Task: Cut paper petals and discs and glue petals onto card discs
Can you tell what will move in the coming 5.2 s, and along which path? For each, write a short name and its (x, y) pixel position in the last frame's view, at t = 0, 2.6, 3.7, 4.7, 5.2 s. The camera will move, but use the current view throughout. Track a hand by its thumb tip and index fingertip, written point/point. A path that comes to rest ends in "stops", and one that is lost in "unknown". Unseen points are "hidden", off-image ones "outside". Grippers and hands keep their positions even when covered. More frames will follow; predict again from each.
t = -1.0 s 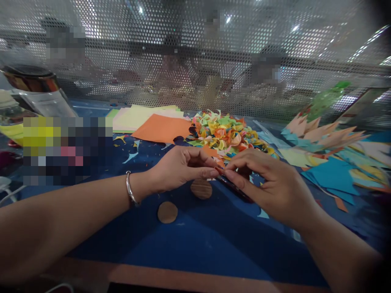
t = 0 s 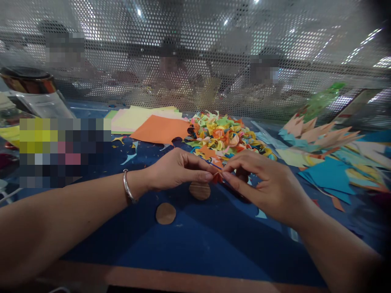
small orange and peach paper petal piece: (218, 176) (213, 185) (214, 191) (214, 194) (216, 191)
left hand: (219, 180)/(222, 178) (208, 183)/(204, 179) (210, 190)/(206, 188) (205, 193)/(208, 194) (209, 188)/(210, 188)
right hand: (225, 173)/(227, 180) (265, 228)/(277, 227) (255, 233)/(275, 237) (258, 227)/(276, 239) unknown

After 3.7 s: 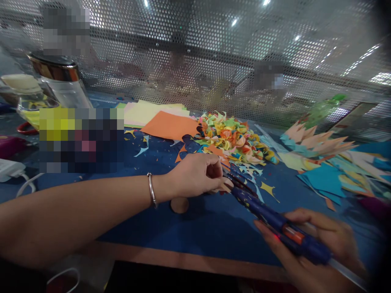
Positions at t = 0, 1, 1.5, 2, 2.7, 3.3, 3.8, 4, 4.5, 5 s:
small orange and peach paper petal piece: (227, 185) (226, 188) (228, 185) (231, 177) (229, 169) (220, 157) (225, 163) (223, 163) (220, 160) (219, 159)
dark blue hot glue gun: (282, 227) (285, 228) hidden hidden hidden hidden (311, 202) stops
left hand: (223, 184)/(219, 182) (217, 186)/(220, 187) (222, 182)/(223, 182) (224, 171)/(222, 170) (228, 171)/(222, 167) (218, 161)/(215, 154) (215, 163)/(213, 157) (219, 160)/(221, 156) (217, 166)/(225, 158) (215, 158)/(227, 156)

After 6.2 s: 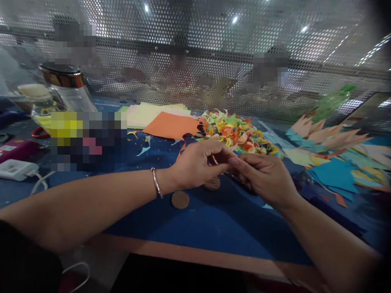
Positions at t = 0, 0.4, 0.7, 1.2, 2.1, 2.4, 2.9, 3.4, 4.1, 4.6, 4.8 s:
small orange and peach paper petal piece: (225, 155) (225, 157) (216, 167) (215, 166) (215, 166) (215, 166) (215, 166) (215, 166) hidden hidden hidden
small dark-handled scissors: (243, 183) (243, 183) (243, 183) (243, 183) (238, 175) (234, 170) (239, 154) (234, 157) (230, 157) stops
yellow paper scrap: (201, 165) (201, 165) (201, 165) (201, 159) (201, 131) (203, 131) (203, 130) (209, 129) stops
left hand: (234, 167)/(232, 166) (211, 149)/(207, 154) (208, 163)/(203, 158) (206, 170)/(201, 163) (199, 135)/(192, 138) (206, 144)/(199, 140) (213, 147)/(206, 142) (222, 153)/(217, 143) (231, 151)/(221, 150) (233, 150)/(222, 149) (231, 152)/(221, 150)
right hand: (228, 159)/(237, 179) (231, 155)/(230, 166) (222, 165)/(222, 171) (224, 162)/(221, 167) (237, 168)/(242, 173) (231, 176)/(239, 180) (237, 160)/(249, 166) (229, 163)/(228, 162) (227, 164)/(228, 166) stops

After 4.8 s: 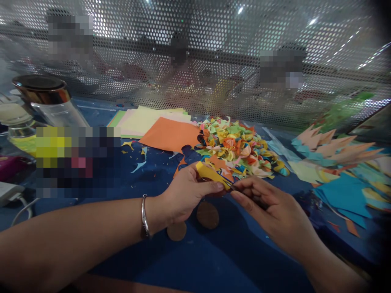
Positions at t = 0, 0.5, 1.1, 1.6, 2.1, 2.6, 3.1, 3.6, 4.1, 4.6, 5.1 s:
yellow paper scrap: (213, 175) (212, 177) (214, 177) (216, 179) (216, 181) (217, 181) (217, 183) (218, 183) (220, 184) stops
left hand: (235, 186)/(224, 177) (235, 188)/(222, 177) (241, 192)/(219, 177) (238, 186)/(221, 184) (239, 193)/(221, 185) (241, 193)/(223, 188) (242, 199)/(225, 191) (241, 189)/(225, 191) (239, 191)/(227, 194) (242, 198)/(224, 197) (247, 200)/(227, 198)
right hand: (232, 193)/(232, 192) (230, 195)/(229, 194) (232, 194)/(231, 195) (233, 195)/(232, 196) (231, 194)/(232, 197) (232, 195)/(232, 198) (231, 197)/(232, 201) (232, 197)/(234, 200) stops

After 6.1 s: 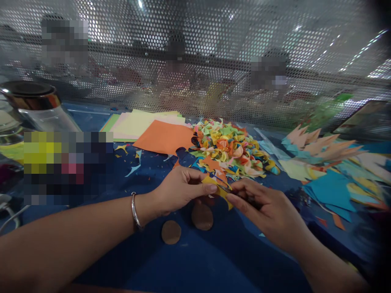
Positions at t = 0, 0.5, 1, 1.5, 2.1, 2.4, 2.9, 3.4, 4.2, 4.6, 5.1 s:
yellow paper scrap: (217, 188) (217, 189) (218, 191) (220, 194) (219, 194) (218, 195) (221, 196) (221, 199) (223, 201) (223, 203) (224, 207)
left hand: (229, 189)/(217, 196) (230, 192)/(217, 199) (232, 195)/(217, 201) (233, 200)/(218, 202) (234, 200)/(221, 202) (233, 203)/(221, 204) (233, 198)/(217, 199) (235, 200)/(218, 200) (236, 199)/(219, 203) (234, 201)/(219, 204) (237, 202)/(220, 206)

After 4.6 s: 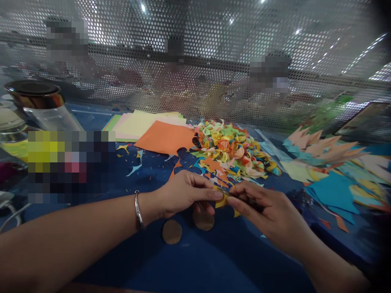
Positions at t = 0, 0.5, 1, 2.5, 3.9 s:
small dark-handled scissors: (230, 193) (229, 193) (229, 195) (226, 204) hidden
yellow paper scrap: (224, 202) (225, 206) (228, 209) (195, 167) (185, 162)
left hand: (235, 200)/(220, 203) (238, 201)/(221, 205) (237, 199)/(220, 207) (187, 176)/(190, 173) (219, 184)/(211, 181)
right hand: (226, 199)/(229, 204) (226, 200)/(229, 205) (226, 201)/(227, 206) (217, 208)/(223, 208) (217, 203)/(206, 200)

